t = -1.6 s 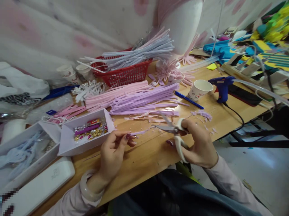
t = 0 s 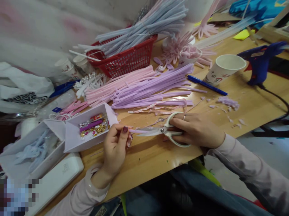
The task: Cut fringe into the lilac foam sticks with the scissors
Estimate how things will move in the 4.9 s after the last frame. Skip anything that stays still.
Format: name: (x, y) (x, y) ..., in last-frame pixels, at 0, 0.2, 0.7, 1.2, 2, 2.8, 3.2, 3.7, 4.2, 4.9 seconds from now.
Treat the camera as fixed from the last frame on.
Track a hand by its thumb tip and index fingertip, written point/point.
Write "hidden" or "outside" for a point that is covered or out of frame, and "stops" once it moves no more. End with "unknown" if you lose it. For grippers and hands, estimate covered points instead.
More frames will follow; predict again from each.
white-handled scissors: (163, 130) (164, 130) (164, 131) (164, 131) (167, 129) (167, 130) (168, 130) (167, 129) (167, 134) (168, 132)
lilac fuzzy craft stick: (141, 132) (142, 131) (144, 131) (144, 130) (139, 129) (143, 135) (143, 134) (143, 137) (143, 138) (142, 136)
left hand: (126, 127)/(128, 130) (128, 126)/(129, 135) (131, 126)/(132, 136) (132, 126)/(134, 134) (128, 128)/(130, 145) (129, 130)/(129, 148) (129, 129)/(128, 146) (131, 130)/(126, 150) (131, 131)/(128, 150) (130, 130)/(129, 147)
right hand: (167, 135)/(172, 131) (169, 135)/(174, 132) (169, 135)/(174, 132) (171, 134)/(175, 132) (171, 131)/(178, 128) (174, 131)/(178, 129) (175, 132)/(179, 131) (172, 132)/(176, 127) (172, 136)/(176, 131) (175, 133)/(178, 131)

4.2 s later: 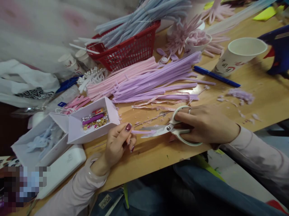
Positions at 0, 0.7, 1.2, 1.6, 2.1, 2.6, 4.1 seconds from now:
white-handled scissors: (168, 128) (169, 127) (169, 124) (171, 121) (169, 126) stops
lilac fuzzy craft stick: (142, 132) (141, 130) (142, 126) (136, 124) (144, 132) stops
left hand: (129, 124)/(127, 144) (128, 123)/(128, 141) (129, 127)/(132, 132) (125, 125)/(128, 138) (131, 133)/(136, 143) (132, 132)/(138, 142) (132, 133)/(139, 144)
right hand: (174, 131)/(178, 126) (176, 127)/(180, 126) (178, 126)/(181, 126) (178, 124)/(181, 120) (174, 127)/(179, 124) (175, 129)/(178, 126) (178, 126)/(181, 129)

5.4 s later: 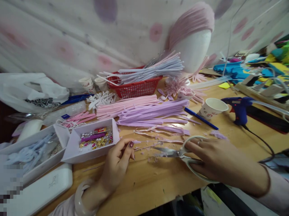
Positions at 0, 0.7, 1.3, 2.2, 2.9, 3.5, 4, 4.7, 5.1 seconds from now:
white-handled scissors: (179, 154) (169, 151) (171, 153) (171, 154) (168, 127) (138, 124) hidden (160, 124) (171, 150)
lilac fuzzy craft stick: (139, 142) (141, 149) (142, 150) (141, 150) (139, 146) (109, 114) (123, 125) (136, 135) (129, 146)
left hand: (132, 144)/(135, 145) (133, 148)/(138, 149) (134, 149)/(140, 150) (134, 149)/(140, 151) (132, 145)/(131, 131) (97, 113)/(121, 124) (108, 115)/(125, 84) (130, 135)/(132, 137) (130, 145)/(131, 151)
right hand: (194, 156)/(193, 157) (176, 153)/(182, 153) (176, 155)/(183, 155) (176, 156)/(183, 156) (166, 140)/(182, 140) (118, 148)/(141, 132) unknown

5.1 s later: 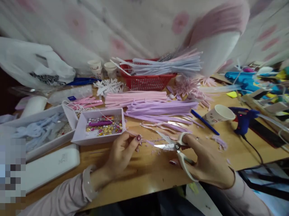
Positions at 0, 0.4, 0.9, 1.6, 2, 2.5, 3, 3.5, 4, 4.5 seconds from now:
white-handled scissors: (177, 147) (170, 151) (168, 150) (169, 152) (170, 152) (176, 152) (172, 153) stops
right hand: (177, 155)/(182, 150) (172, 158)/(179, 155) (168, 160)/(176, 154) (172, 155)/(178, 158) (173, 155)/(180, 159) (176, 157)/(183, 154) (175, 157)/(181, 157) (177, 154)/(182, 159) (177, 153)/(184, 161) (179, 155)/(182, 159)

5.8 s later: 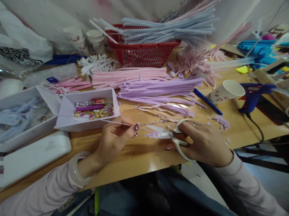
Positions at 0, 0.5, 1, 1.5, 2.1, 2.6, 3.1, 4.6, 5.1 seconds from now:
white-handled scissors: (171, 135) (170, 136) (171, 135) (178, 132) (171, 134) (171, 134) (170, 135) (174, 134) (170, 134)
right hand: (172, 138)/(182, 138) (173, 138)/(182, 139) (176, 136)/(184, 140) (178, 138)/(184, 134) (172, 138)/(183, 138) (172, 138)/(181, 136) (172, 139)/(181, 138) (173, 138)/(182, 134) (171, 139)/(179, 136)

